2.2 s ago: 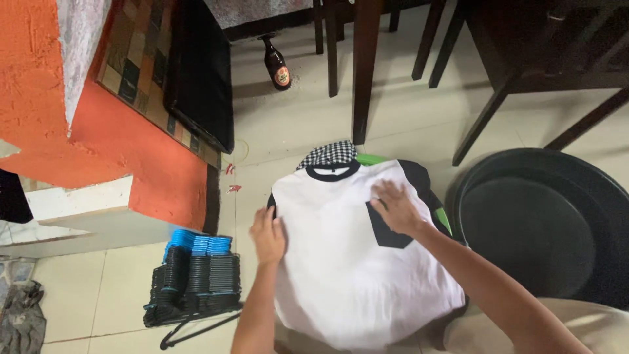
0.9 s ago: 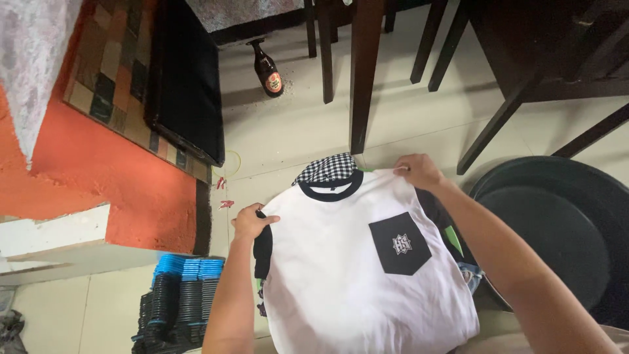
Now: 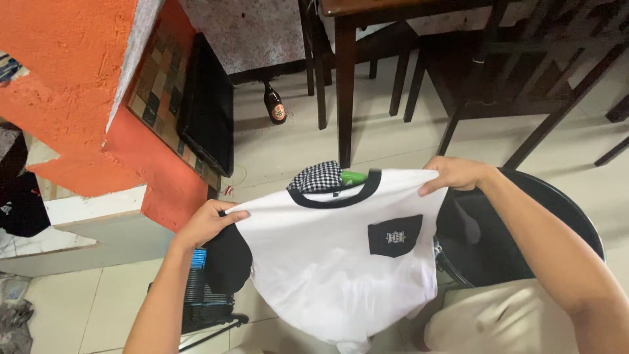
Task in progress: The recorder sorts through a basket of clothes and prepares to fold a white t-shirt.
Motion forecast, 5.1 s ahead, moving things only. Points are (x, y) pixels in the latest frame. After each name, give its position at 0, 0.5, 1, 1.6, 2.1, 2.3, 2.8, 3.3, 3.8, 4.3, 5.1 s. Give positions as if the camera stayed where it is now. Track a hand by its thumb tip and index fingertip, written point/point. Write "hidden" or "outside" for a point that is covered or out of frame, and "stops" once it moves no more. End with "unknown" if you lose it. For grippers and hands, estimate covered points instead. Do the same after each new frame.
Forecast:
white t-shirt with black sleeves: (339, 251) (344, 270) (301, 78) (341, 201) (338, 198) (336, 199) (337, 206) (336, 214) (338, 221) stops
left hand: (247, 217)/(249, 218) (237, 234)/(230, 237) (174, 92)/(172, 92) (266, 258)/(286, 245) (278, 259)/(291, 250) (268, 254)/(282, 246) (272, 270)/(278, 268) (268, 286)/(273, 283) (276, 294)/(282, 292) (312, 295)/(319, 278) (333, 251)/(328, 224)
right hand: (422, 196)/(421, 196) (443, 180)/(439, 192) (457, 41)/(452, 37) (426, 223)/(406, 210) (421, 237)/(407, 234) (429, 216)/(419, 211) (422, 236)/(416, 236) (429, 246)/(423, 247) (424, 260)/(420, 261) (398, 280)/(390, 270) (333, 253)/(332, 228)

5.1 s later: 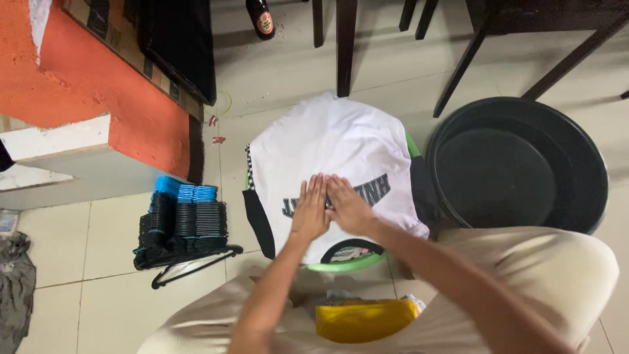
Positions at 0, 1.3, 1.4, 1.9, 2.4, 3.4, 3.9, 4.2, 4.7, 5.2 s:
white t-shirt with black sleeves: (332, 179) (332, 179) (332, 179) (332, 179) (332, 179) (344, 183) (345, 194) (347, 192) (348, 197) (351, 199)
left hand: (328, 210)/(323, 181) (258, 194)/(230, 198) (271, 185)/(249, 176) (321, 183)/(318, 161) (291, 180)/(279, 165) (278, 181)/(256, 170) (260, 166)/(259, 171) (267, 158)/(258, 151) (313, 160)/(303, 143) (279, 164)/(266, 152)
right hand: (328, 212)/(328, 185) (406, 167)/(423, 153) (382, 161)/(398, 141) (319, 186)/(315, 160) (344, 175)/(349, 147) (401, 139)/(406, 133) (410, 134)/(409, 132) (399, 130)/(400, 124) (343, 150)/(344, 133) (386, 134)/(394, 116)

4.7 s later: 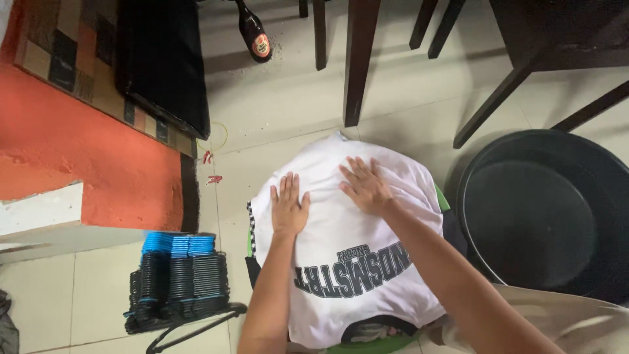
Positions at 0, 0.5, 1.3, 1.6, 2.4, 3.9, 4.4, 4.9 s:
white t-shirt with black sleeves: (349, 236) (352, 237) (347, 234) (337, 227) stops
left hand: (308, 192)/(297, 173) (271, 198)/(256, 183) (277, 180)/(256, 175) (316, 203)/(307, 184) (331, 243)/(307, 213) (344, 263)/(312, 213) stops
right hand: (341, 183)/(342, 162) (390, 164)/(397, 142) (351, 157)/(365, 140) (320, 204)/(322, 182) (354, 224)/(366, 190) (355, 246)/(359, 196) stops

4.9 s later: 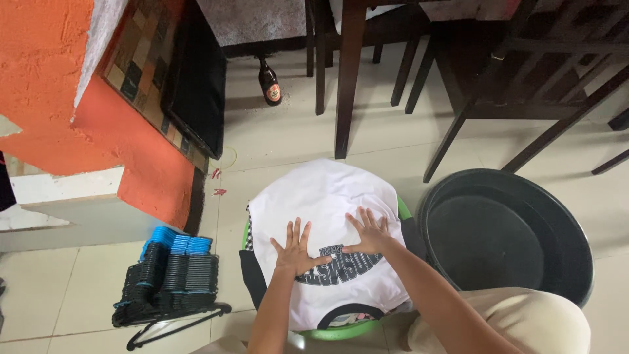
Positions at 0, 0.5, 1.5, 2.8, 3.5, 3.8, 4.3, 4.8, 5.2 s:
left hand: (332, 264)/(308, 223) (282, 226)/(264, 208) (251, 208)/(251, 211) (253, 286)/(254, 280) (255, 309)/(248, 308) (306, 254)/(280, 229) (334, 257)/(297, 236) stops
right hand: (344, 254)/(347, 213) (380, 218)/(384, 204) (402, 187)/(403, 188) (416, 255)/(419, 253) (428, 273)/(433, 273) (381, 237)/(383, 220) (315, 242)/(312, 225) (313, 236)/(313, 230) (315, 231)/(314, 232)

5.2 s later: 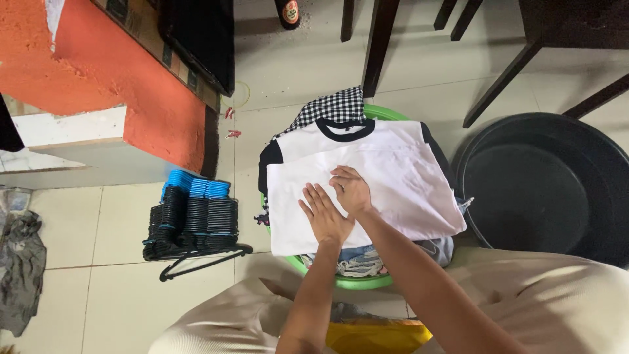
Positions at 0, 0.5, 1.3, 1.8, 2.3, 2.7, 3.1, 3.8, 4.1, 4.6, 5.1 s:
white t-shirt with black sleeves: (358, 185) (358, 185) (358, 185) (358, 185) (358, 185) (358, 185) (358, 185) (357, 214) (360, 216) (373, 218) (368, 215)
left hand: (352, 210)/(314, 186) (356, 205)/(312, 187) (204, 215)/(242, 192) (178, 231)/(204, 200) (176, 229)/(203, 202) (208, 205)/(237, 193) (259, 196)/(269, 197) (266, 209)/(265, 204) (271, 202)/(272, 199) (268, 220)/(264, 207) (236, 212)/(244, 199)
right hand: (333, 182)/(332, 182) (338, 176)/(337, 174) (239, 216)/(235, 212) (226, 229)/(210, 210) (223, 266)/(199, 237) (241, 230)/(232, 218) (376, 194)/(375, 172) (426, 178)/(424, 167) (454, 163)/(450, 154) (485, 175)/(474, 163) (487, 173)/(480, 171)

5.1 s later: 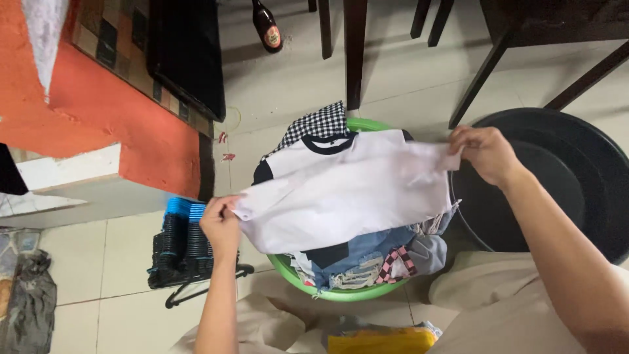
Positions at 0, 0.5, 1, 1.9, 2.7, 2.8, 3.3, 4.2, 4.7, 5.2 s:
white t-shirt with black sleeves: (339, 192) (333, 192) (336, 199) (322, 203) (323, 206) (322, 206) (301, 232) (270, 249) (312, 242) (309, 232)
left hand: (231, 209)/(237, 196) (253, 222)/(264, 209) (268, 270)/(281, 265) (319, 226)/(313, 217) (303, 214)/(310, 212) (305, 215)/(313, 215) (277, 291)/(292, 285) (179, 205)/(198, 179) (201, 217)/(220, 195) (322, 215)/(338, 205)
right hand: (457, 153)/(449, 152) (455, 170)/(444, 168) (450, 204)/(452, 200) (328, 224)/(321, 208) (329, 216)/(332, 207) (330, 225)/(333, 208) (385, 146)/(381, 133) (446, 124)/(427, 121) (454, 109)/(438, 119) (349, 208)/(334, 167)

